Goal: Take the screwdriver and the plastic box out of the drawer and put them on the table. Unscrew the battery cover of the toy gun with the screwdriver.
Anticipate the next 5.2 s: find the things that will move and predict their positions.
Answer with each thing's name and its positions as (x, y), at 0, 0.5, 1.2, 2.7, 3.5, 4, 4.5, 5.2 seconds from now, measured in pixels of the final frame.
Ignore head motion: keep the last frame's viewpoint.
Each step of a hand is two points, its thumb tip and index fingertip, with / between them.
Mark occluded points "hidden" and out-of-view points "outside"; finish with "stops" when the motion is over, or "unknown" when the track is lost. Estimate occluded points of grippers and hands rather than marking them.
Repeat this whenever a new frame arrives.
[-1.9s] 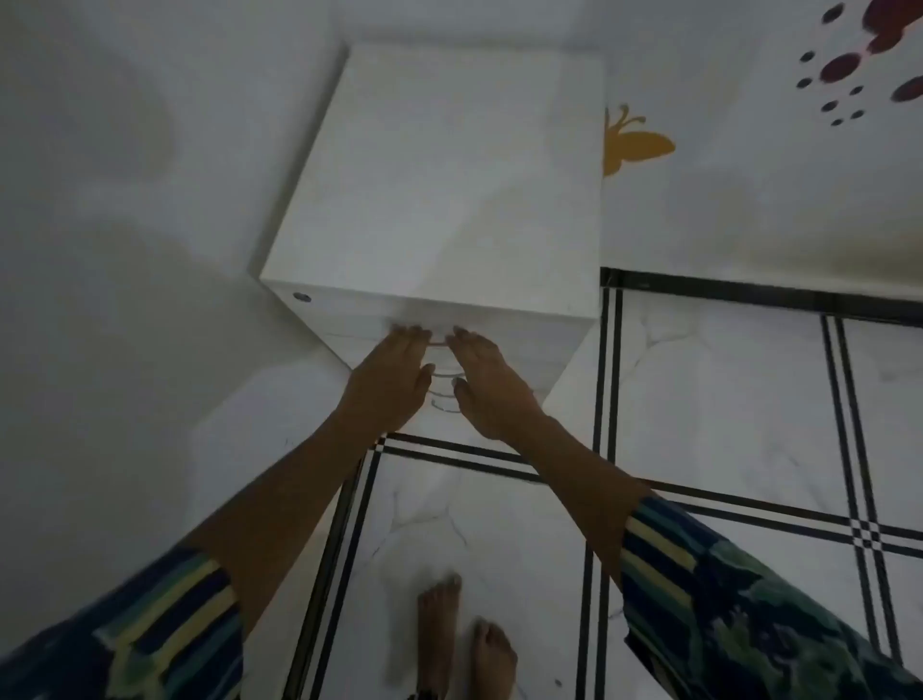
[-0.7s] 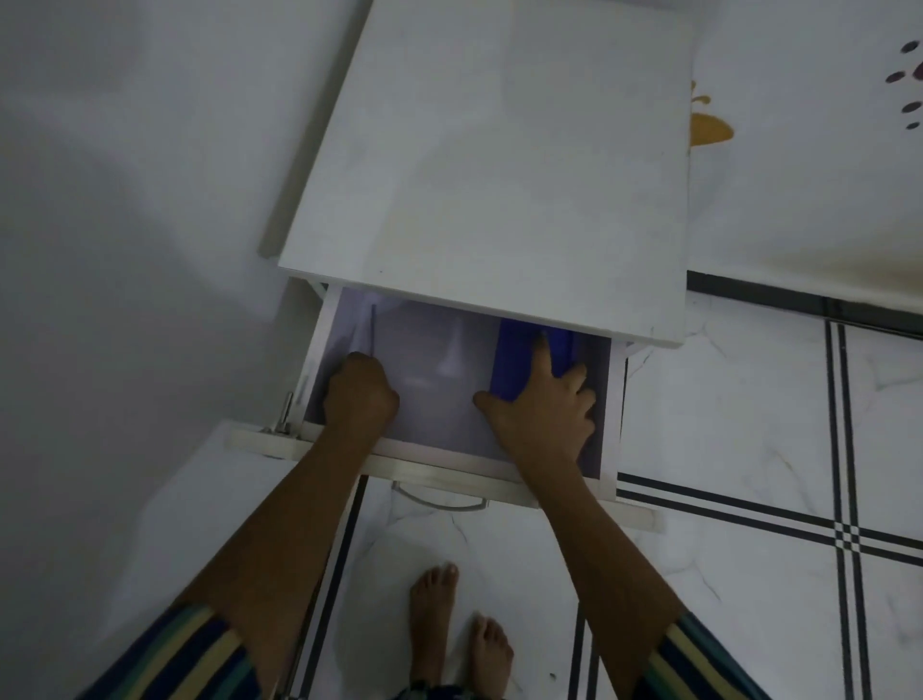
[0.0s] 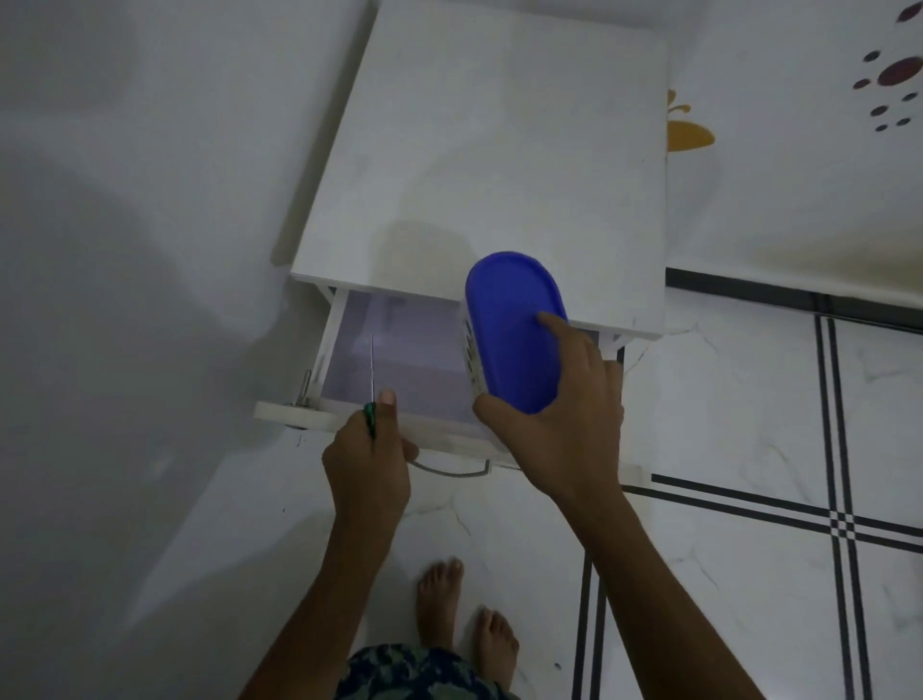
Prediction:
white drawer with metal handle: (440, 387) (457, 334) (476, 332) hidden hidden hidden hidden hidden
green-handled screwdriver: (372, 397) (405, 339) (441, 316) hidden outside outside outside outside
plastic box with blue lid: (515, 332) (550, 295) (611, 300) hidden outside outside outside outside
left hand: (383, 393)/(403, 431) (419, 340)/(431, 380) (430, 316)/(449, 360) unknown
right hand: (473, 399)/(533, 316) (500, 356)/(568, 288) (540, 362)/(632, 290) unknown

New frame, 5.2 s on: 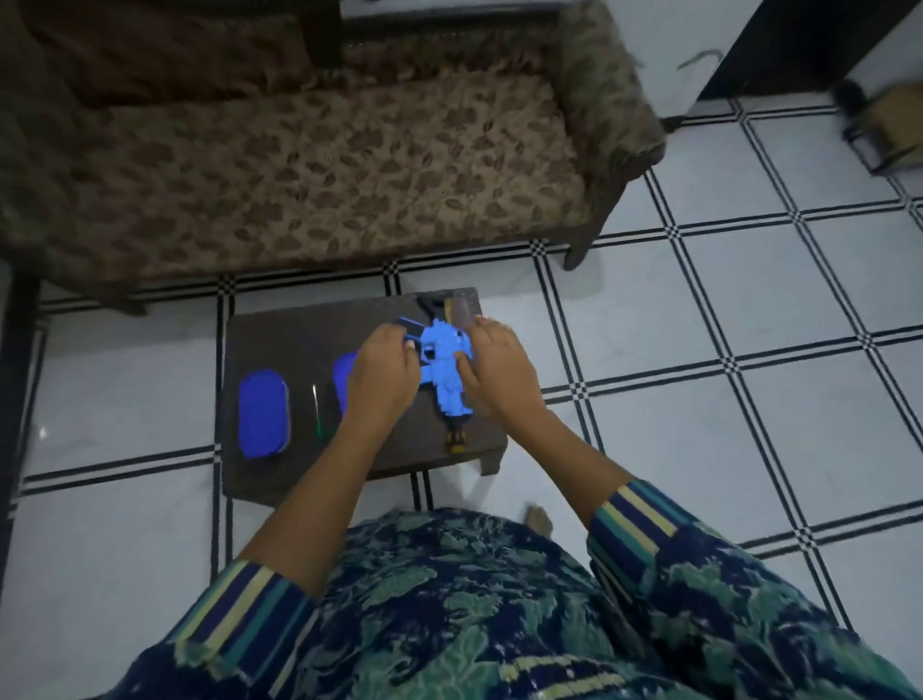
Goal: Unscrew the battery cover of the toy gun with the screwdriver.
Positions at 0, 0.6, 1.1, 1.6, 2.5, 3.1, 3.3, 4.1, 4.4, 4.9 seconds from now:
green-handled screwdriver: (317, 414) (317, 414) (317, 414) (317, 414) (317, 414) (317, 414) (317, 414) (317, 414) (330, 394) (352, 360)
left hand: (405, 346)/(402, 341) (482, 247)/(477, 263) (415, 155)/(411, 171) (367, 156)/(372, 171) (357, 276)/(365, 282) (362, 350)/(374, 363) (378, 374)/(381, 385) (363, 320)/(365, 330) (386, 343)/(386, 348) (400, 344)/(399, 350)
right hand: (461, 352)/(471, 325) (541, 243)/(532, 227) (454, 130)/(442, 129) (374, 118)/(347, 127) (325, 260)/(311, 290) (348, 351)/(345, 370) (357, 376)/(353, 395) (321, 333)/(323, 346) (320, 387)/(321, 405) (320, 396)/(325, 390)

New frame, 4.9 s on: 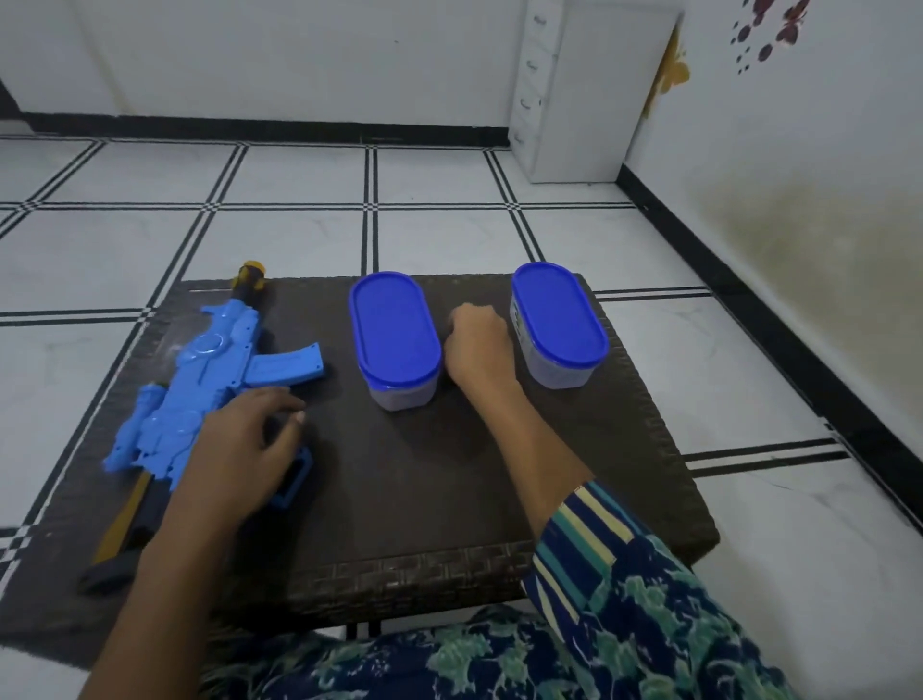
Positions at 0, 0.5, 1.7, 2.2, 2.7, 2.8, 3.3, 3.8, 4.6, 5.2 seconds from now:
green-handled screwdriver: (397, 354) (319, 379) (278, 400) (267, 404) (265, 401) (263, 404) (257, 411) (270, 415) (259, 419) (263, 423)
left hand: (297, 421)/(302, 408) (288, 518)/(270, 455) (297, 481)/(285, 420) (298, 480)/(286, 419) (297, 482)/(288, 421) stops
right hand: (465, 333)/(458, 342) (315, 362)/(350, 316) (275, 390)/(280, 329) (272, 395)/(265, 337) (251, 391)/(266, 348) (259, 384)/(258, 340) (264, 385)/(249, 338) (275, 378)/(262, 348) (269, 382)/(253, 353) (245, 391)/(255, 356)

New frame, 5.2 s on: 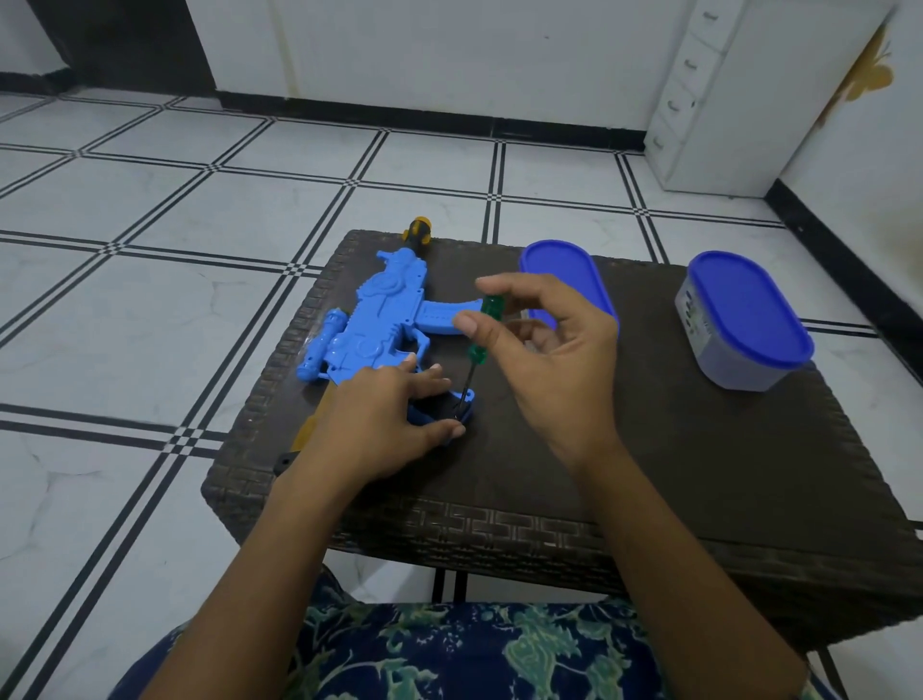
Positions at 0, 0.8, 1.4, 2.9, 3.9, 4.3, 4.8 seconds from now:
green-handled screwdriver: (480, 346) (480, 350) (486, 350) (465, 365) (478, 366) (468, 374) (466, 386)
right hand: (462, 314)/(481, 280) (467, 319)/(478, 275) (484, 311)/(495, 274) (467, 321)/(477, 270) (486, 312)/(494, 270) (473, 319)/(484, 271) (457, 328)/(465, 280)

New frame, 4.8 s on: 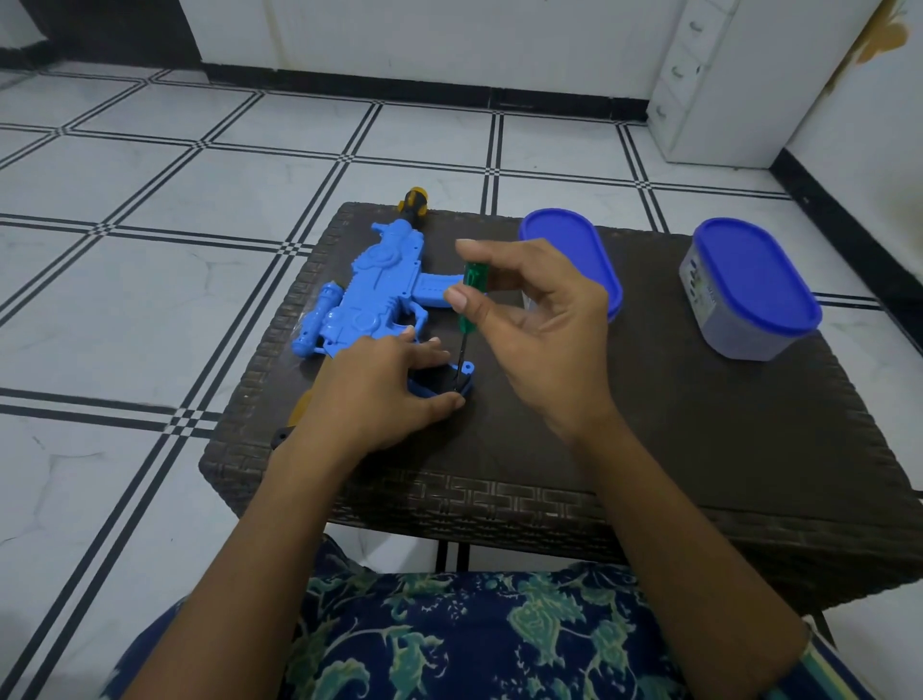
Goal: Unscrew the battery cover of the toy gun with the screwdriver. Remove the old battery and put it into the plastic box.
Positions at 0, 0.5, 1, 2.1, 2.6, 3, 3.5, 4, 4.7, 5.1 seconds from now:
green-handled screwdriver: (467, 315) (480, 311) (557, 321) (630, 447) (675, 478) (675, 478) (675, 478) (622, 464) hidden (372, 410)
black battery cover: (440, 380) (440, 380) (440, 380) (440, 380) (469, 379) (513, 340) (603, 372) (606, 386) stops
left hand: (462, 399)/(453, 348) (465, 400)/(452, 348) (475, 402)/(454, 352) (473, 387)/(451, 360) (462, 366)/(459, 364) (473, 327)/(474, 332) (444, 417)/(460, 350) (443, 419)/(459, 350) (482, 417)/(465, 336) (480, 396)/(464, 329)
right hand: (456, 295)/(464, 245) (483, 273)/(501, 228) (546, 279)/(562, 258) (586, 403)/(581, 360) (450, 413)/(444, 342) (484, 351)/(503, 304) (573, 366)/(579, 352) (594, 414)/(602, 405) (524, 320)/(525, 335) (480, 303)/(492, 325)

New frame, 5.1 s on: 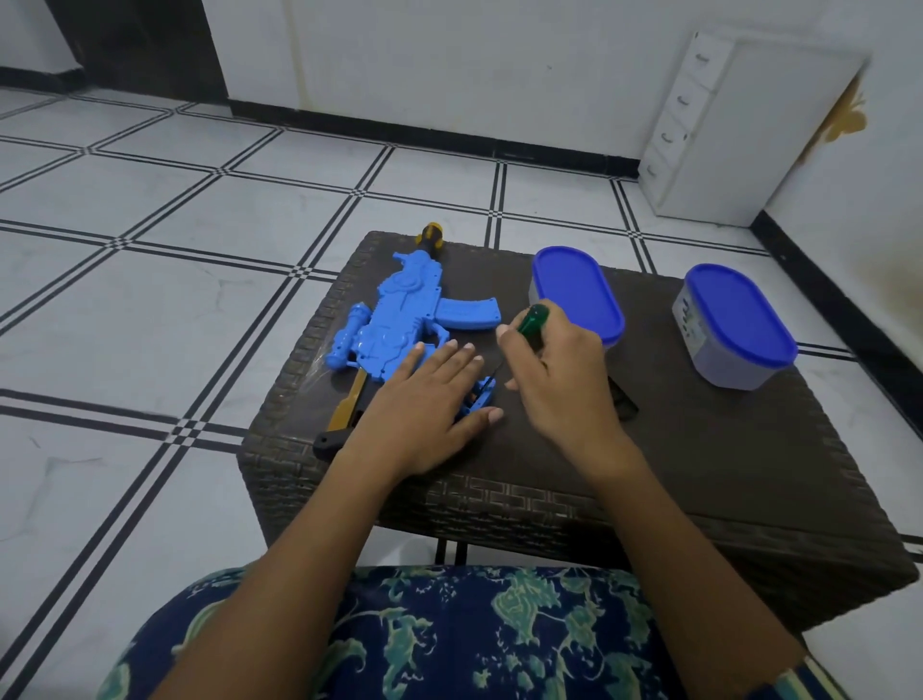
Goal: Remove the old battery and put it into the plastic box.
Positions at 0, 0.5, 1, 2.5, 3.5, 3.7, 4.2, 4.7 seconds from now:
green-handled screwdriver: (522, 335) (532, 318) (509, 332) (630, 388) (515, 328) (492, 330) (535, 330) (514, 326)
left hand: (498, 405)/(484, 346) (496, 403)/(484, 349) (501, 405)/(490, 354) (505, 384)/(481, 344) (489, 404)/(473, 342) (486, 405)/(475, 345) (488, 393)/(475, 344) (489, 409)/(476, 342)
right hand: (507, 319)/(515, 340) (513, 309)/(520, 328) (479, 313)/(486, 305) (565, 399)/(595, 395) (496, 315)/(498, 357) (472, 322)/(480, 354) (513, 317)/(506, 350) (486, 318)/(493, 355)

